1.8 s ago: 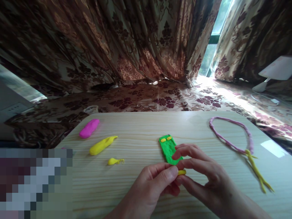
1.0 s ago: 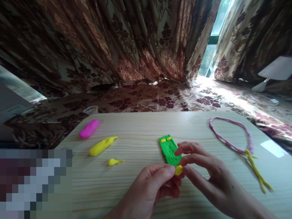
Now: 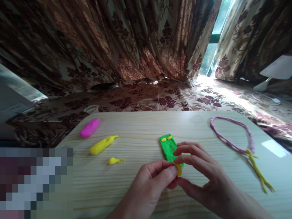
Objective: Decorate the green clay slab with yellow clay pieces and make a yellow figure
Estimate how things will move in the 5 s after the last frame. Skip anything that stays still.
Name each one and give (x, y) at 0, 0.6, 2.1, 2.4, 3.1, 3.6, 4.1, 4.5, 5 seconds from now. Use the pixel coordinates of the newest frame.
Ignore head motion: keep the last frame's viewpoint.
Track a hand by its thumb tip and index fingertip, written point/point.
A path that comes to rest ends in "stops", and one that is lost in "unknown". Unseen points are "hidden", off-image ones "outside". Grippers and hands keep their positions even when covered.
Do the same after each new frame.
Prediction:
small yellow clay piece: (178, 170) (179, 172) (179, 169) (180, 171) (179, 170) (178, 168) (180, 155) (174, 146) (173, 147)
left hand: (178, 166)/(182, 165) (178, 167)/(181, 167) (178, 168)/(184, 165) (180, 173)/(186, 168) (176, 167)/(182, 166) (175, 166)/(181, 167) (162, 154)/(169, 155) (148, 152)/(155, 153) (150, 152)/(157, 155)
right hand: (180, 180)/(174, 165) (183, 178)/(174, 168) (182, 173)/(173, 166) (181, 176)/(171, 168) (182, 175)/(175, 169) (182, 178)/(175, 164) (186, 160)/(182, 156) (178, 148)/(176, 147) (178, 151)/(176, 147)

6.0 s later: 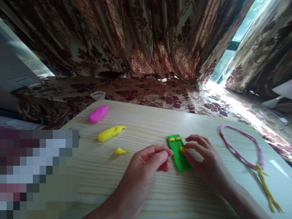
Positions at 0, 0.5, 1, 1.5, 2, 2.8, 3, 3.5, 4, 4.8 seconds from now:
small yellow clay piece: (121, 151) (121, 151) (121, 151) (121, 151) (121, 151) (121, 151) (121, 151) (121, 151) (123, 154) (187, 170)
left hand: (167, 152)/(174, 155) (167, 152)/(174, 156) (168, 153)/(174, 158) (168, 154)/(175, 159) (170, 154)/(177, 158) (170, 154)/(178, 156) (169, 154)/(177, 157) (136, 136)/(142, 134) (124, 158)/(127, 154) (187, 169)/(191, 169)
right hand: (187, 153)/(184, 149) (187, 152)/(184, 149) (188, 152)/(185, 149) (189, 153)/(183, 149) (189, 152)/(181, 147) (188, 153)/(183, 149) (188, 154)/(182, 147) (201, 151)/(195, 142) (195, 173)/(187, 168) (191, 180)/(183, 170)

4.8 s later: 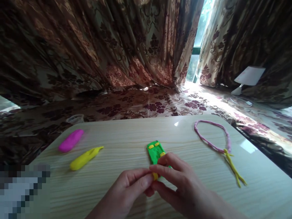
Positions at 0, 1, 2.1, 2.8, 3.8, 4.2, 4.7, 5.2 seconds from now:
small yellow clay piece: (155, 176) (154, 182) (156, 179) (158, 182) (157, 179) (159, 182) (157, 180) (155, 178)
left hand: (154, 175)/(161, 174) (157, 185)/(160, 173) (156, 177)/(159, 182) (155, 177)/(157, 194) (153, 176)/(160, 187) (157, 181)/(164, 184) (156, 182)/(159, 182) (157, 182)/(163, 181)
right hand: (157, 185)/(150, 178) (158, 195)/(150, 180) (161, 185)/(149, 179) (159, 186)/(149, 179) (159, 186)/(152, 174) (157, 189)/(146, 178) (159, 186)/(151, 176) (156, 190)/(145, 174)

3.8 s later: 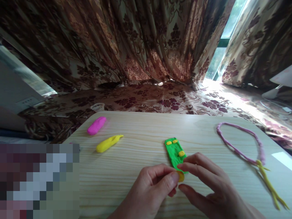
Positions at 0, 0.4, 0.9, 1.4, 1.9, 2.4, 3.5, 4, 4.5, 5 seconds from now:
small yellow clay piece: (181, 176) (184, 180) (181, 178) (179, 176) (180, 180) (178, 178) (179, 182) (180, 179) (178, 174) (179, 175)
left hand: (178, 173)/(184, 185) (184, 179)/(190, 184) (183, 180)/(184, 180) (184, 180)/(188, 180) (183, 186)/(187, 182) (183, 185)/(187, 183) (181, 188)/(190, 185) (182, 182)/(190, 175) (179, 179)/(182, 177) (179, 178)/(183, 180)
right hand: (183, 184)/(178, 171) (182, 187)/(173, 174) (184, 184)/(178, 173) (181, 187)/(172, 169) (181, 187)/(172, 175) (181, 187)/(172, 175) (183, 185)/(172, 178) (183, 187)/(177, 178) (185, 179)/(179, 174) (185, 179)/(181, 176)

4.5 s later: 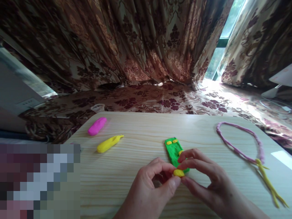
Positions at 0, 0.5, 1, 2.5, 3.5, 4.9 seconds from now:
small yellow clay piece: (178, 173) (179, 174) (181, 177) (183, 175) (180, 175) (183, 178)
left hand: (179, 178)/(183, 176) (179, 177)/(183, 178) (179, 173)/(182, 182) (178, 172)/(184, 185) (183, 178)/(186, 180) (182, 176)/(188, 177)
right hand: (185, 178)/(179, 173) (186, 178)/(181, 175) (186, 185)/(178, 173) (185, 182)/(177, 170) (183, 186)/(176, 174) (184, 182)/(175, 174)

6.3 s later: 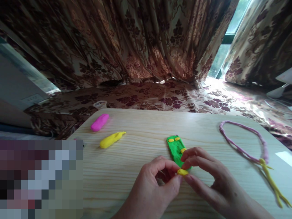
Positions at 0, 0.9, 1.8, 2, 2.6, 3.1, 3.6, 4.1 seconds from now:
small yellow clay piece: (182, 172) (184, 172) (184, 152) (187, 149) (192, 145) (184, 147) (177, 152) (176, 153)
green clay slab: (177, 151) (177, 151) (181, 157) (182, 158) (183, 156) (179, 157) (178, 159) (177, 160)
left hand: (183, 175)/(183, 176) (180, 167)/(185, 171) (174, 156)/(186, 131) (175, 157)/(189, 136) (185, 167)/(177, 152) (179, 167)/(176, 156) (172, 170)/(170, 162) (172, 170)/(169, 162)
right hand: (189, 177)/(186, 175) (189, 176)/(186, 168) (187, 154)/(181, 152) (190, 152)/(185, 150) (194, 147)/(190, 145) (187, 151)/(183, 147) (180, 156)/(176, 152) (179, 156)/(176, 153)

